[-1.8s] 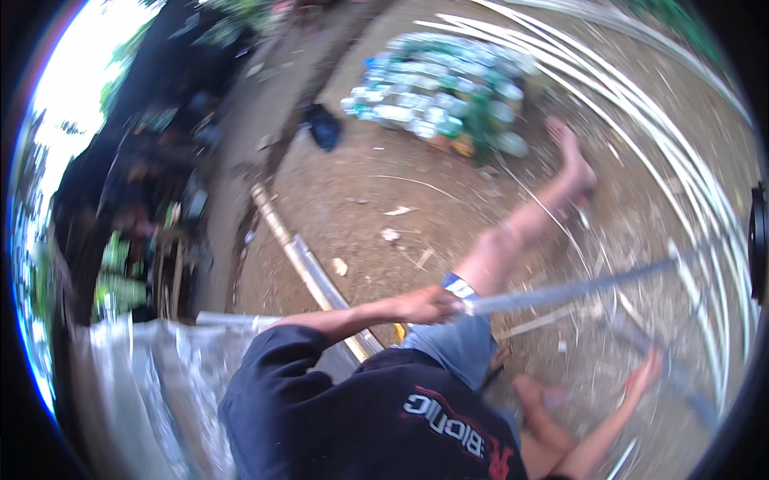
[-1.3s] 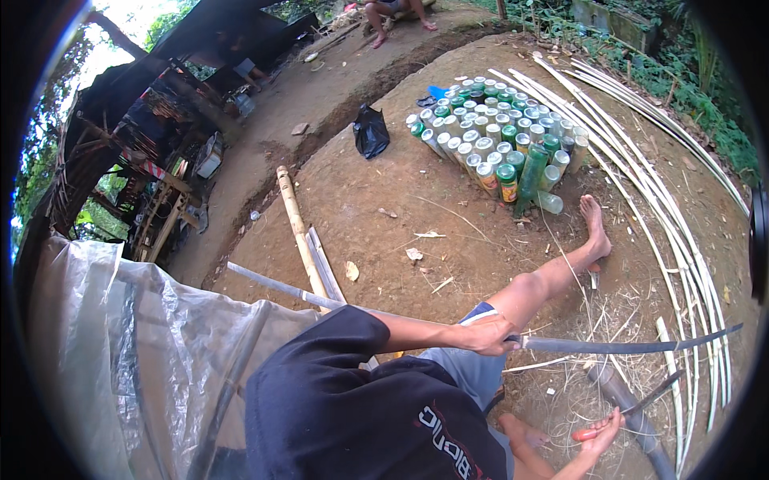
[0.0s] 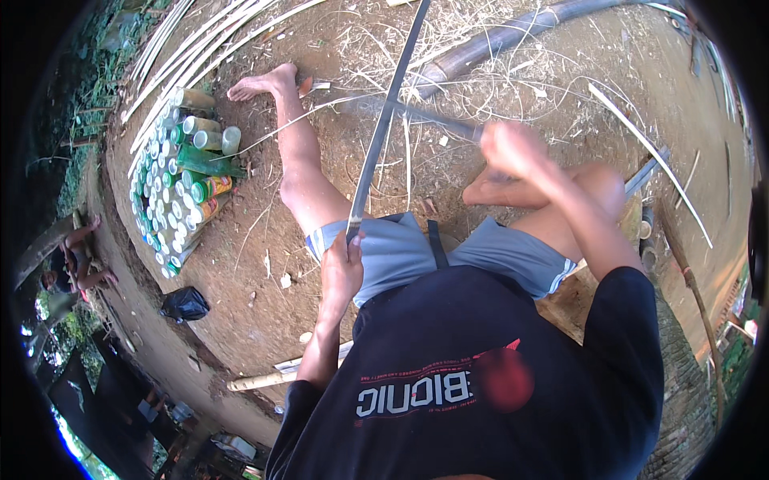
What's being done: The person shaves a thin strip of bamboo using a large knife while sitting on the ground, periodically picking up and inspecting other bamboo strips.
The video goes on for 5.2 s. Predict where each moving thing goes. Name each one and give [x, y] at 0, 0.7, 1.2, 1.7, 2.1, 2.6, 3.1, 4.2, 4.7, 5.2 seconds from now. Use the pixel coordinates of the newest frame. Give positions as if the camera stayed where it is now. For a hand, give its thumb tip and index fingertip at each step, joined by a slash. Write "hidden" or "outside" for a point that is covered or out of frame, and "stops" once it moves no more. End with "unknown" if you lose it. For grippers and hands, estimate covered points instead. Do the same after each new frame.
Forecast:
large knife with reddish handle: [442, 122] [447, 97] [449, 58] [426, 82] [426, 117] [429, 121] [439, 79] [467, 29] [454, 102] [400, 206]
long bamboo strip, dark on one side: [359, 204] [356, 211] [363, 216] [360, 200] [375, 175] [367, 203] [362, 199] [342, 316] [335, 235] [337, 213]
left hand: [355, 239]/[356, 235] [339, 306]/[341, 307] [338, 347]/[339, 348] [333, 210]/[326, 200] [377, 180]/[378, 199] [363, 236]/[364, 258] [342, 289]/[341, 311] [338, 328]/[344, 342] [323, 294]/[330, 309] [332, 231]/[343, 249]
right hand: [488, 142]/[491, 145] [496, 114]/[495, 116] [485, 89]/[490, 95] [469, 105]/[475, 109] [479, 118]/[480, 122] [485, 117]/[487, 119] [487, 103]/[490, 105] [490, 49]/[494, 48] [472, 134]/[483, 134] [448, 234]/[458, 231]

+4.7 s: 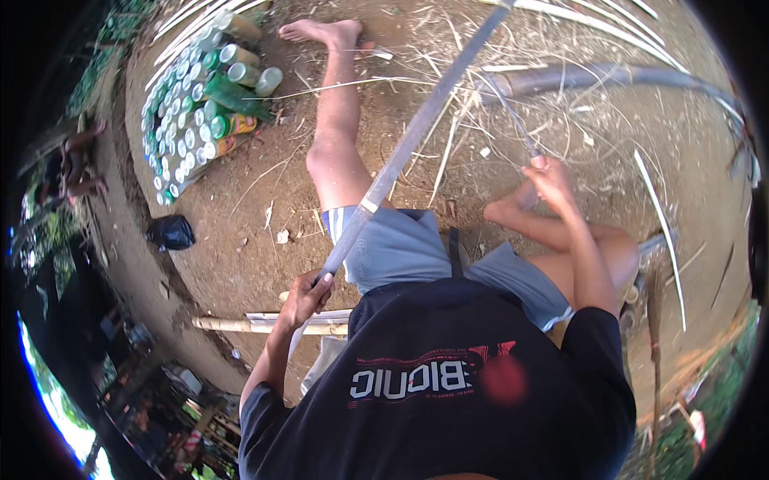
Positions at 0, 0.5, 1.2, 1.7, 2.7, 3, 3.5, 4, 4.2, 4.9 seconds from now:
large knife with reddish handle: [520, 130] [438, 216] [456, 213] [492, 161] [524, 89] [536, 78] [465, 131] [458, 140] [456, 156] [489, 149]
long bamboo strip, dark on one side: [361, 218] [378, 204] [391, 217] [392, 211] [390, 200] [383, 192] [382, 205] [395, 177] [406, 165] [373, 227]
left hand: [331, 275]/[332, 290] [366, 221]/[370, 242] [375, 223]/[378, 244] [368, 230]/[369, 254] [316, 296]/[315, 316] [293, 317]/[294, 334] [318, 301]/[319, 316] [397, 158]/[398, 160] [408, 162]/[415, 175] [352, 261]/[345, 265]
right hand: [525, 167]/[535, 171] [474, 259]/[484, 259] [516, 232]/[515, 225] [531, 204]/[530, 199] [546, 139]/[546, 132] [547, 125]/[548, 132] [511, 157]/[514, 159] [496, 176]/[500, 180] [499, 186]/[502, 191] [531, 173]/[534, 177]

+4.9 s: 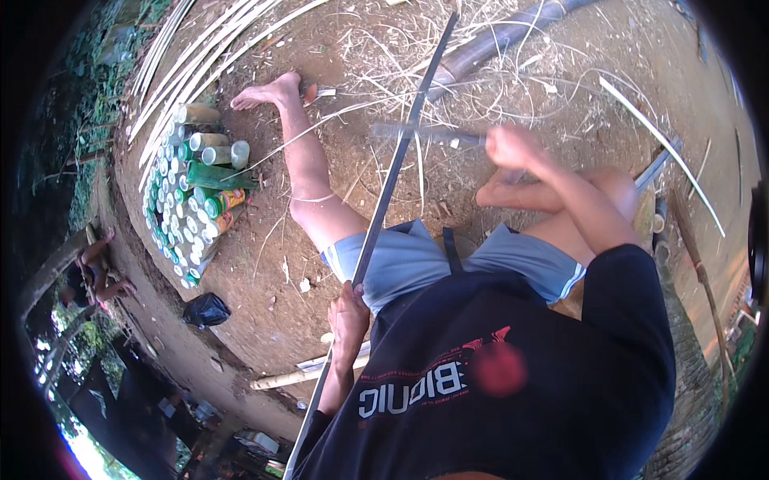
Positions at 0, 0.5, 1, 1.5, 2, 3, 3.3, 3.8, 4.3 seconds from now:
large knife with reddish handle: [445, 137] [442, 134] [460, 80] [508, 37] [409, 148] outside outside hidden [567, 2]
long bamboo strip, dark on one side: [368, 250] [356, 250] [351, 264] [360, 227] [358, 185] [409, 130] [436, 111] [456, 50] [410, 107]
left hand: [359, 286]/[355, 291] [336, 322]/[332, 325] [324, 344]/[323, 354] [330, 315]/[334, 330] [345, 211]/[352, 232] [371, 233]/[377, 258] [381, 244]/[385, 268] [377, 264]/[381, 283] [360, 227]/[364, 253]
right hand: [494, 142]/[498, 144] [485, 145]/[489, 145] [491, 108]/[494, 109] [504, 72]/[507, 75] [489, 152]/[485, 145] [567, 53]/[569, 45] [597, 26]/[597, 23] outside [549, 33]/[531, 33]

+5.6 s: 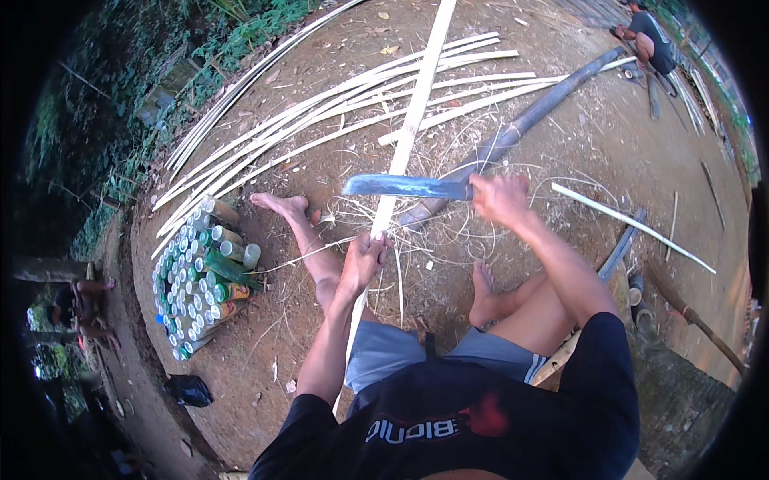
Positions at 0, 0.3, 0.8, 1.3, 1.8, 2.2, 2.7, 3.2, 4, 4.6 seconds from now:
large knife with reddish handle: [427, 188] [429, 195] [473, 126] [473, 130] [465, 160] [520, 87] [554, 57] [499, 117] [443, 211] [465, 200]
long bamboo strip, dark on one side: [381, 224] [378, 226] [390, 234] [390, 244] [392, 249] [420, 241] [420, 235] [391, 268] [395, 240] [400, 244]
left hand: [380, 235]/[388, 246] [380, 230]/[386, 245] [386, 255]/[390, 270] [384, 272]/[387, 284] [373, 315]/[375, 328] [384, 329]/[383, 340] [381, 335]/[380, 344] [365, 319]/[379, 339] [393, 248]/[397, 263] [398, 258]/[401, 273]
right hand: [483, 186]/[478, 179] [491, 183]/[484, 174] [510, 154]/[508, 151] [512, 161]/[507, 152] [524, 159]/[521, 155] [558, 132]/[556, 123] [582, 79]/[587, 85] [483, 134]/[473, 146] [494, 216]/[497, 211] [531, 209]/[525, 195]

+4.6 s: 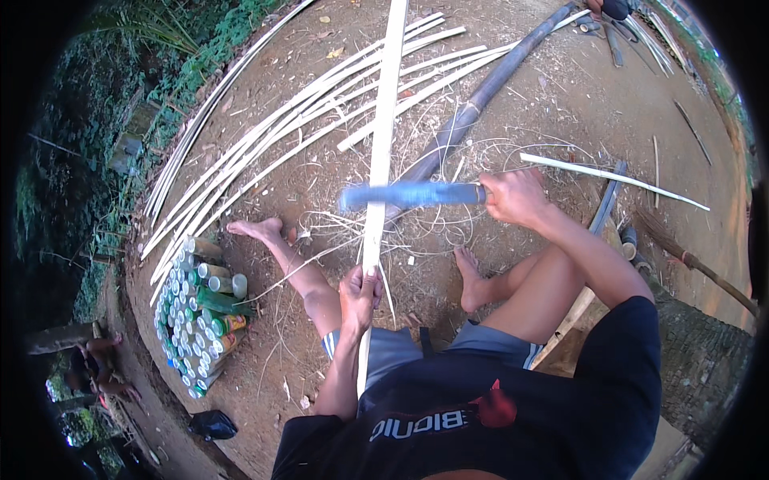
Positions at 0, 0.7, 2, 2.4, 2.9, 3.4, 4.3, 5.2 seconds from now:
large knife with reddish handle: [430, 193] [468, 48] [446, 152] [480, 42] [539, 58] [457, 229] [473, 225] [473, 225]
long bamboo strip, dark on one side: [371, 250] [399, 240] [393, 245] [402, 248] [385, 247] [352, 274] [361, 386] [292, 453]
left hand: [372, 264]/[378, 279] [392, 285]/[395, 296] [387, 282]/[390, 294] [395, 292]/[398, 305] [379, 285]/[385, 299] [336, 272]/[351, 305] [357, 314]/[353, 302] outside
right hand: [500, 190]/[491, 176] [519, 83]/[517, 78] [507, 145]/[504, 137] [526, 84]/[525, 79] [529, 84]/[530, 91] [462, 250]/[468, 250] [405, 224]/[392, 197] [423, 270]/[428, 231]

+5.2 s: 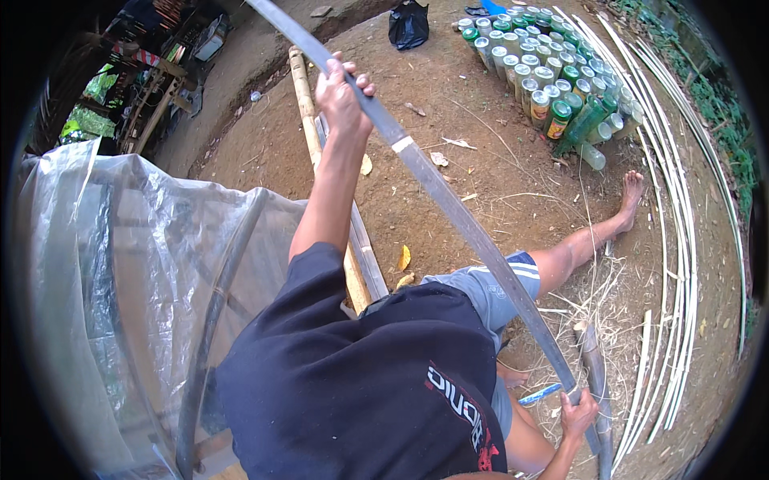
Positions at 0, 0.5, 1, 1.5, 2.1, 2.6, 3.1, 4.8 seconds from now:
long bamboo strip, dark on one side: [439, 192] [458, 195] [467, 209] [478, 239] [481, 238] [626, 300] [663, 445] outside
left hand: [327, 62]/[343, 57] [409, 111]/[418, 119] [428, 139]/[436, 144] [439, 167]/[447, 168] [438, 157]/[444, 157] unknown
right hand: [559, 393]/[578, 402] [563, 419]/[580, 431] [537, 440]/[535, 450] [539, 443]/[534, 452] [540, 437]/[536, 446] [529, 429]/[527, 426] [516, 457]/[511, 446] outside

